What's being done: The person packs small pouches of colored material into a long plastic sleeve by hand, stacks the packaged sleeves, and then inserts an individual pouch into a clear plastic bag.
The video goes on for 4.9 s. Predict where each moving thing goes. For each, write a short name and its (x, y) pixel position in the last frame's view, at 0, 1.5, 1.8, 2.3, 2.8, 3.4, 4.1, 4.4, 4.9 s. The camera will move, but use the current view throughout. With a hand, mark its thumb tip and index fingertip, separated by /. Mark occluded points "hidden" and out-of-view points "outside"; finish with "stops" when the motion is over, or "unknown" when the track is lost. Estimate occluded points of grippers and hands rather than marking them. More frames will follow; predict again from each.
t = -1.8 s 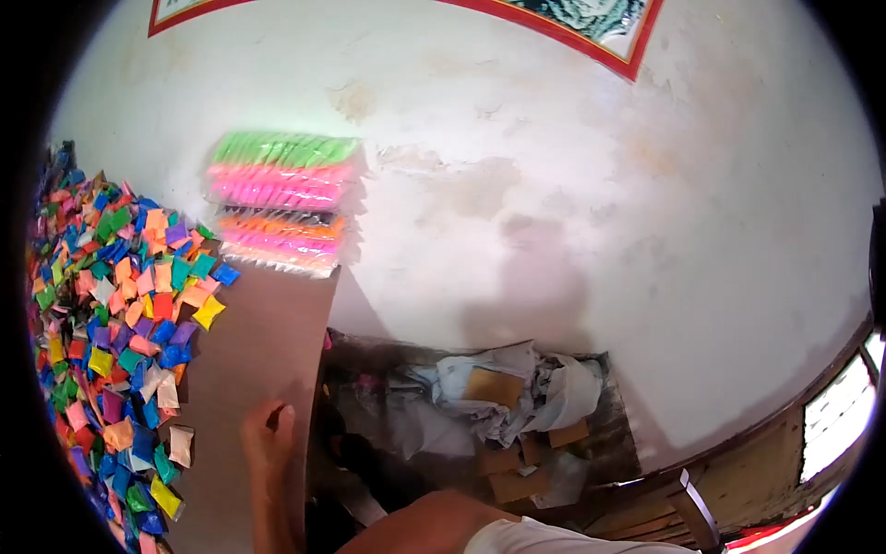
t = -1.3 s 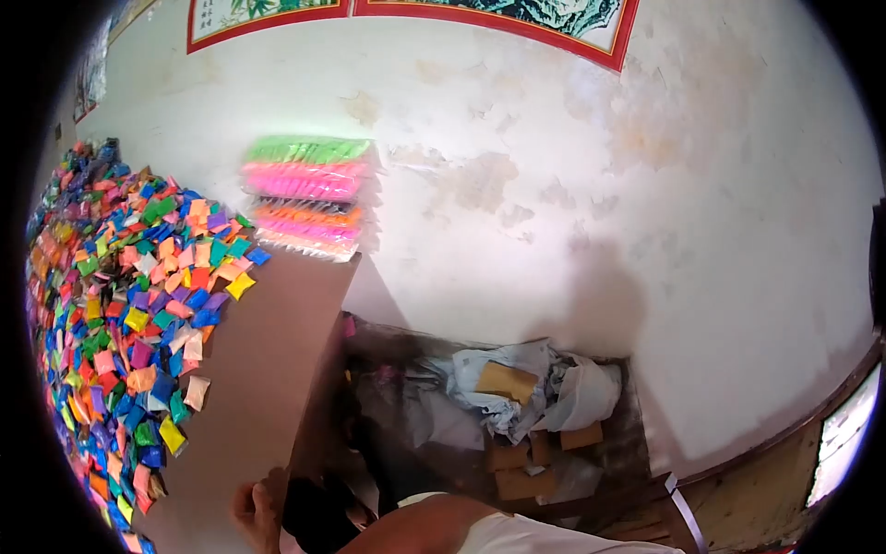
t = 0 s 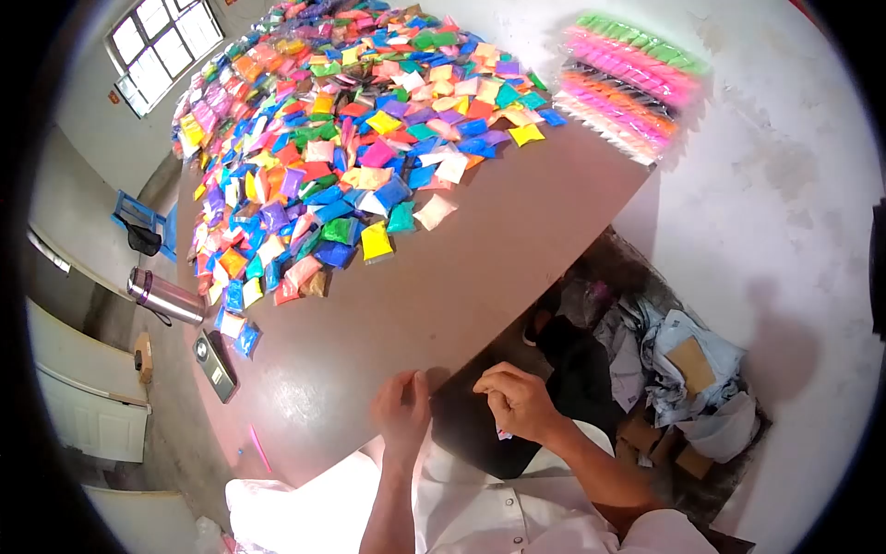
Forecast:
small blue clay pouch: (246, 339) (246, 339) (246, 339) (246, 339) (246, 339) (246, 339) (246, 337) (270, 321) (355, 328)
left hand: (418, 373)/(415, 375) (424, 375)/(421, 376) (424, 375)/(421, 376) (417, 381)/(416, 382) (286, 410)/(333, 378) (319, 384)/(325, 381) (254, 339)/(233, 335) (274, 330)/(270, 330) (346, 339)/(350, 335)
right hand: (489, 390)/(480, 387) (452, 343)/(442, 337) (460, 343)/(450, 334) (508, 345)/(499, 315) (562, 364)/(568, 359) (521, 371)/(526, 391) (491, 310)/(500, 322) (458, 324)/(466, 330) (350, 333)/(338, 305)

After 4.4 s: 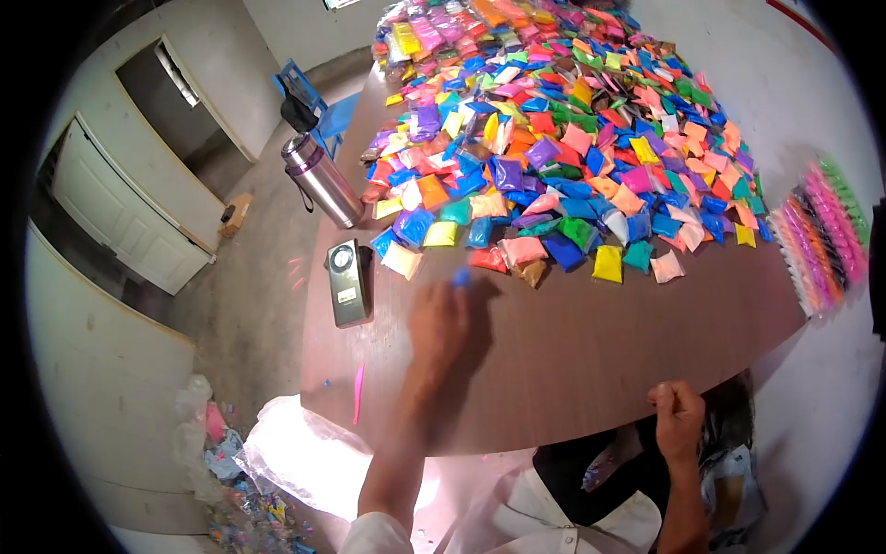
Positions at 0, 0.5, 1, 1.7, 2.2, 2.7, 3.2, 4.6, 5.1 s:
small blue clay pouch: (460, 280) (569, 343) (555, 333) (545, 332) (546, 329) (551, 322) (550, 321) (544, 331) (543, 332)
left hand: (461, 292)/(455, 288) (550, 347)/(552, 344) (541, 330)/(546, 328) (540, 333)/(542, 327) (542, 326)/(545, 322) stops
right hand: (660, 386)/(658, 394) (570, 348)/(569, 313) (556, 332)/(566, 315) (550, 328)/(553, 318) (556, 316)/(555, 309) (556, 318)/(555, 309) (554, 321)/(556, 305) (548, 327)/(549, 316) (550, 325)/(552, 318)

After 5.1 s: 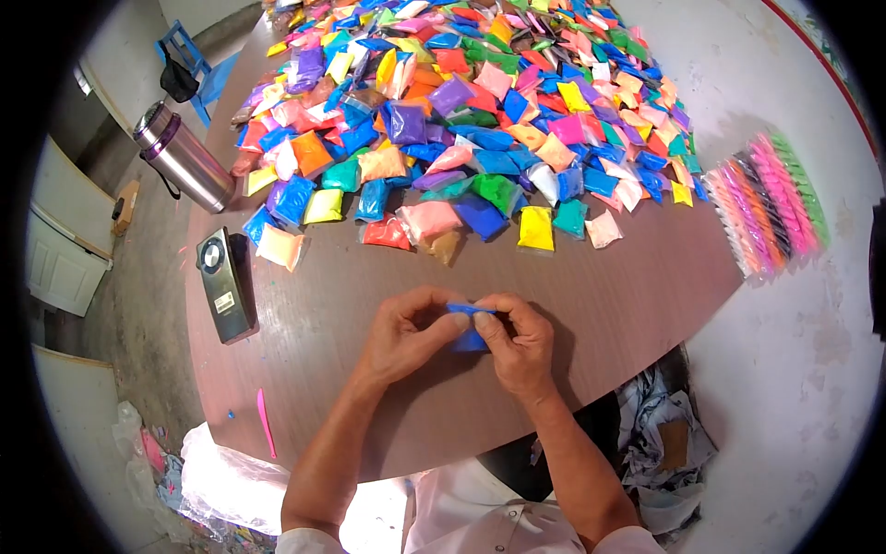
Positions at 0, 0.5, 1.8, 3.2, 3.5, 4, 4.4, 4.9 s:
small blue clay pouch: (469, 325) (466, 311) (488, 297) (476, 309) (462, 317) (460, 317) (456, 315) (453, 322)
left hand: (463, 319)/(463, 309) (457, 310)/(458, 299) (472, 337)/(461, 310) (468, 318)/(463, 309) (461, 313)/(458, 305) (458, 309)/(458, 301) (458, 307)/(456, 300) (451, 301)/(453, 298)
right hand: (477, 316)/(478, 306) (468, 319)/(472, 298) (477, 313)/(492, 277) (482, 310)/(482, 290) (475, 313)/(474, 294) (471, 322)/(472, 302) (467, 320)/(471, 301) (452, 327)/(461, 304)

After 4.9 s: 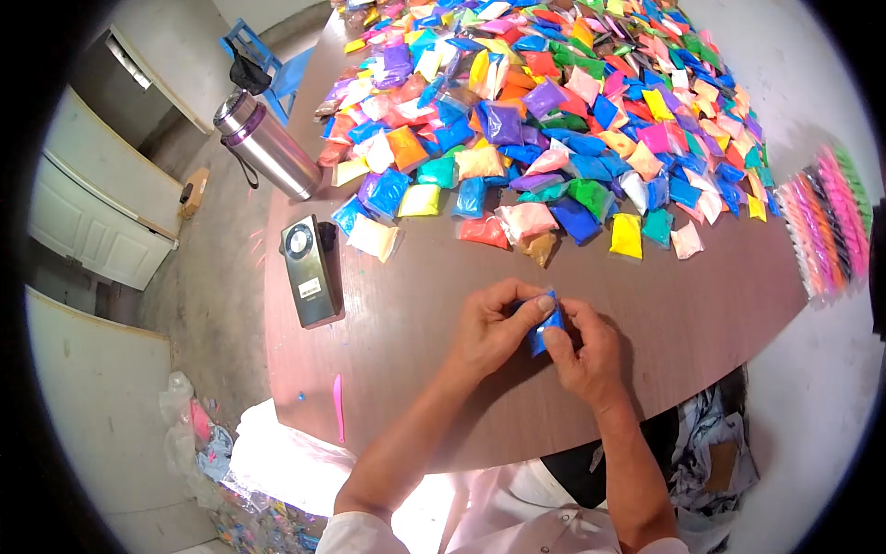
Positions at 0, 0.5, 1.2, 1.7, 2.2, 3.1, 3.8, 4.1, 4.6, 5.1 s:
small blue clay pouch: (547, 323) (556, 314) (553, 312) (568, 310) (573, 312) (558, 312) (548, 312) (514, 401) (518, 409) (517, 408)
left hand: (548, 302)/(548, 299) (545, 302)/(549, 300) (550, 306)/(552, 305) (570, 328)/(566, 318) (570, 338)/(563, 317) (555, 326)/(555, 314) (541, 309)/(539, 304) (517, 394)/(516, 385) (503, 398)/(503, 393) (507, 397)/(505, 396)
right hand: (546, 328)/(555, 305) (555, 325)/(562, 306) (564, 320)/(565, 304) (577, 313)/(575, 304) (583, 306)/(578, 308) (572, 315)/(570, 313) (564, 323)/(565, 306) (529, 407)/(531, 369) (523, 425)/(524, 399) (530, 416)/(526, 393)

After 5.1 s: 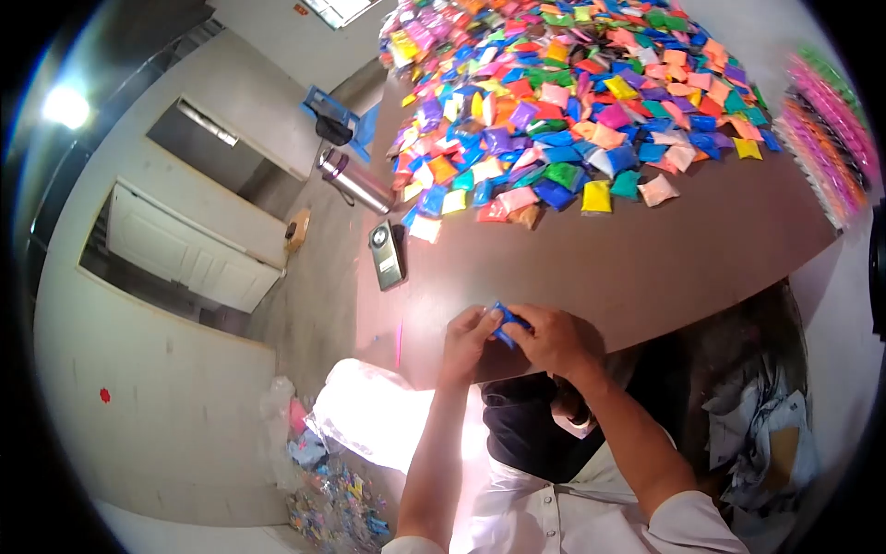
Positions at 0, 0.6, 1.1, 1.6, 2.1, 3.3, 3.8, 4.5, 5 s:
left hand: (495, 313)/(500, 317) (491, 319)/(499, 317) (488, 319)/(494, 319) (483, 318)/(493, 318) (489, 317)/(497, 316) (506, 324)/(509, 328) stops

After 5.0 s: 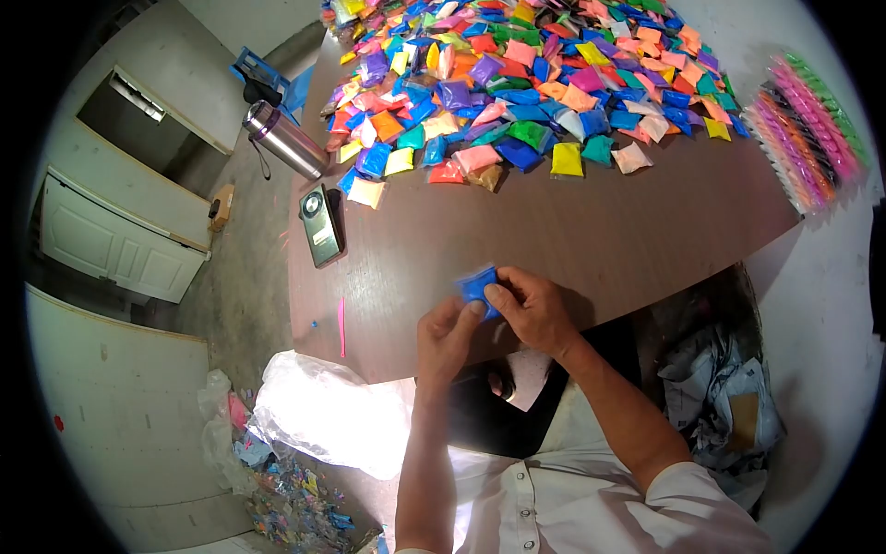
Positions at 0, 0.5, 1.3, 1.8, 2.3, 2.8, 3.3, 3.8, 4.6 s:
small blue clay pouch: (480, 292) (475, 302) (481, 307) (477, 308) (517, 308) (520, 309) (524, 305) (535, 296) (532, 316)
pink plastic clay knife: (342, 325) (342, 325) (342, 325) (342, 325) (343, 320) (439, 346) (430, 282) (504, 382) (447, 356)
left hand: (477, 305)/(481, 308) (471, 299)/(469, 315) (466, 299)/(469, 307) (436, 293)/(450, 303) (352, 330)/(348, 332) (454, 370)/(442, 358) (421, 296)/(423, 288) (477, 381)/(489, 372) (441, 365)/(439, 357)
right hand: (490, 292)/(488, 284) (483, 297)/(483, 284) (487, 304)/(482, 291) (484, 306)/(482, 282) (525, 310)/(528, 284) (528, 344)/(531, 312) (536, 337)/(535, 310) (543, 322)/(546, 297) (548, 310)/(555, 299)

